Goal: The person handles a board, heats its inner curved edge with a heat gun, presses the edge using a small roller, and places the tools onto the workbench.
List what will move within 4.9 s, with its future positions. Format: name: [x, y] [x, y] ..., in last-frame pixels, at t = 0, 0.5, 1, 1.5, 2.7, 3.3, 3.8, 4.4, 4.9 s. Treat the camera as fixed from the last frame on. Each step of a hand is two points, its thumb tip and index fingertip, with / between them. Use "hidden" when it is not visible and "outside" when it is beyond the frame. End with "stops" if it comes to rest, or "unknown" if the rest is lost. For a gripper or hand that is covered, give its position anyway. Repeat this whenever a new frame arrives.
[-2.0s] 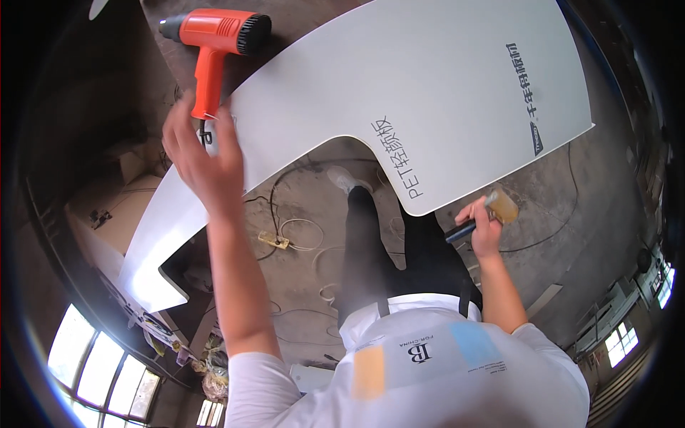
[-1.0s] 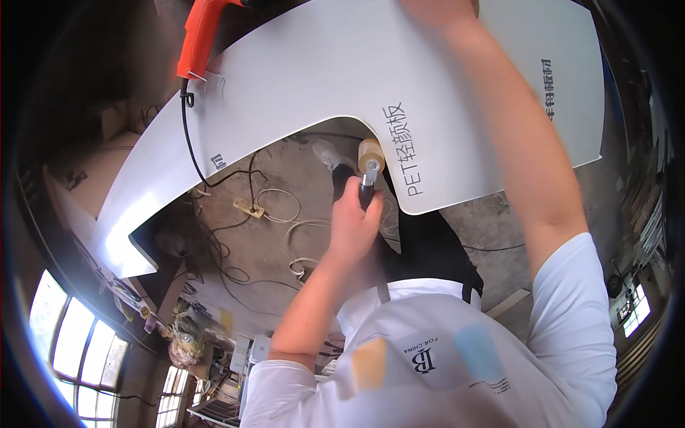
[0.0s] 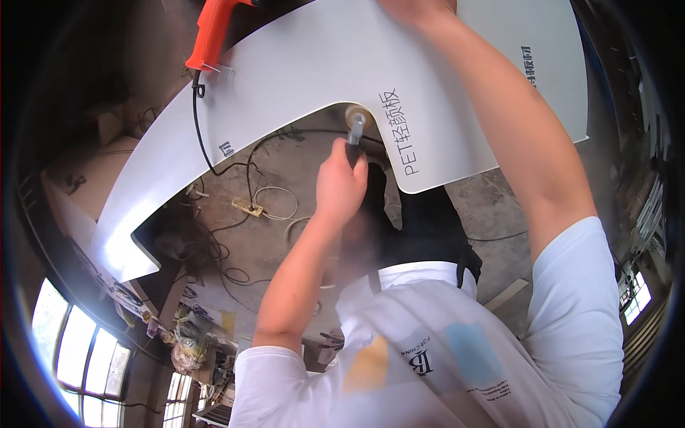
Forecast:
small hand roller with black handle: [356, 129] [377, 162] [364, 120] [363, 120] [365, 124] [347, 131] [350, 136] [350, 162] [317, 92]
left hand: [365, 156]/[354, 154] [374, 183]/[366, 169] [376, 140]/[369, 141] [376, 144]/[371, 142] [380, 142]/[374, 145] [380, 139]/[373, 143] [365, 157]/[360, 150] [353, 180]/[346, 175] [312, 107]/[306, 76]

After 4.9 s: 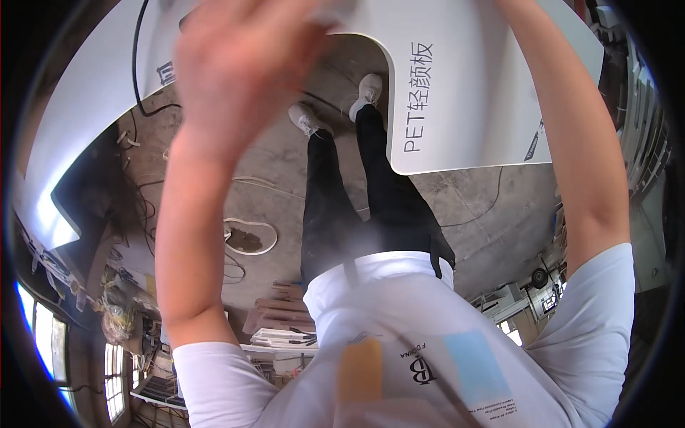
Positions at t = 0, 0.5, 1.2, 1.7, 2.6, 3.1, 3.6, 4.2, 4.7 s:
small hand roller with black handle: [330, 13] outside outside outside [374, 89] [367, 71] [369, 68] [372, 78] [354, 81]
left hand: [317, 29]/outside [388, 40]/[430, 10] [380, 59]/[416, 23] outside [375, 119]/[356, 122] [380, 91]/[371, 103] [378, 89]/[372, 101] [368, 101]/[351, 106] [358, 97]/[343, 104]

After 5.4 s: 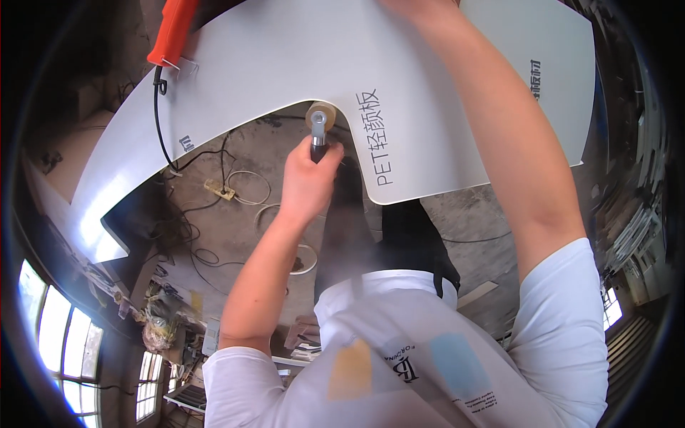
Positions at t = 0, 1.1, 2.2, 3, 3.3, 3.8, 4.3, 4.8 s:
orange heat gun: [174, 28] [174, 28] [174, 28] [174, 28] [174, 28] [174, 28] [174, 28] outside
small hand roller with black handle: [319, 128] [333, 109] [332, 113] [340, 123] [334, 115] [340, 110] [326, 185] [153, 47]
left hand: [338, 147]/[332, 160] [348, 130]/[344, 144] [348, 138]/[343, 149] [336, 149]/[331, 151] [339, 139]/[333, 143] [345, 142]/[342, 139] [330, 200]/[322, 200] [183, 55]/[148, 58]
right hand: outside outside outside outside outside outside outside [468, 185]/[466, 181]

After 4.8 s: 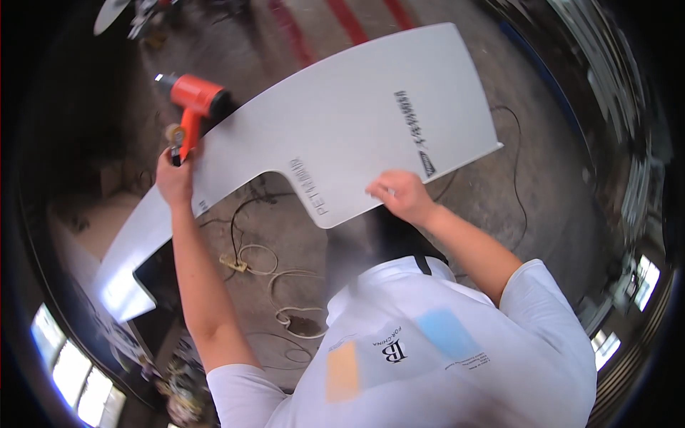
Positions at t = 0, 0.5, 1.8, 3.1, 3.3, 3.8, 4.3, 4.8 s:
orange heat gun: [194, 103] [186, 107] [205, 385] [126, 331] [121, 330] [126, 338] [128, 340] [124, 344]
small hand roller with black handle: [174, 143] [174, 126] [213, 398] [130, 344] [125, 340] [128, 342] [137, 347] [133, 352]
left hand: [192, 149]/[172, 150] [192, 141]/[180, 144] [220, 398]/[214, 401] [134, 345]/[131, 345] [130, 341]/[128, 341] [131, 341]/[133, 344] [140, 347]/[141, 347] [132, 345]/[134, 347]
right hand: [374, 193]/[375, 192] [416, 176]/[411, 183] [200, 244]/[211, 239] [172, 290]/[184, 284] [176, 303]/[184, 298] [174, 312]/[180, 308] [151, 317]/[155, 312] [141, 313]/[146, 310]

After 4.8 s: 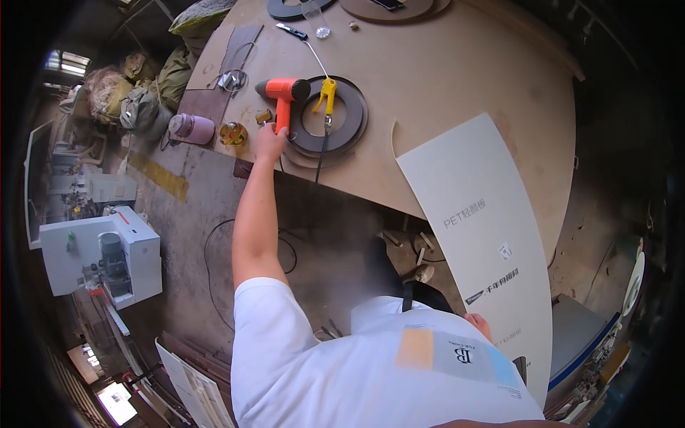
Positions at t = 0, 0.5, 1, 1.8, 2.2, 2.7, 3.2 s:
orange heat gun: [284, 95] [282, 84] [293, 68] stops
black utility knife: [292, 32] [292, 32] [292, 32] [292, 32] [292, 32] [284, 29] [357, 113]
white charger with coiled cable: [230, 80] [230, 80] [230, 80] [237, 86] [219, 97] hidden hidden
left hand: [287, 129]/[275, 127] [288, 112]/[274, 113] [290, 92]/[279, 89] [229, 81]/[224, 84] [262, 39]/[259, 38] [283, 29]/[282, 28] [341, 103]/[340, 118]
right hand: [468, 315]/[466, 320] [452, 293]/[449, 298] [450, 298]/[447, 303] [453, 316]/[448, 321] [450, 308]/[447, 313] [430, 318]/[428, 320] [474, 340]/[465, 341]

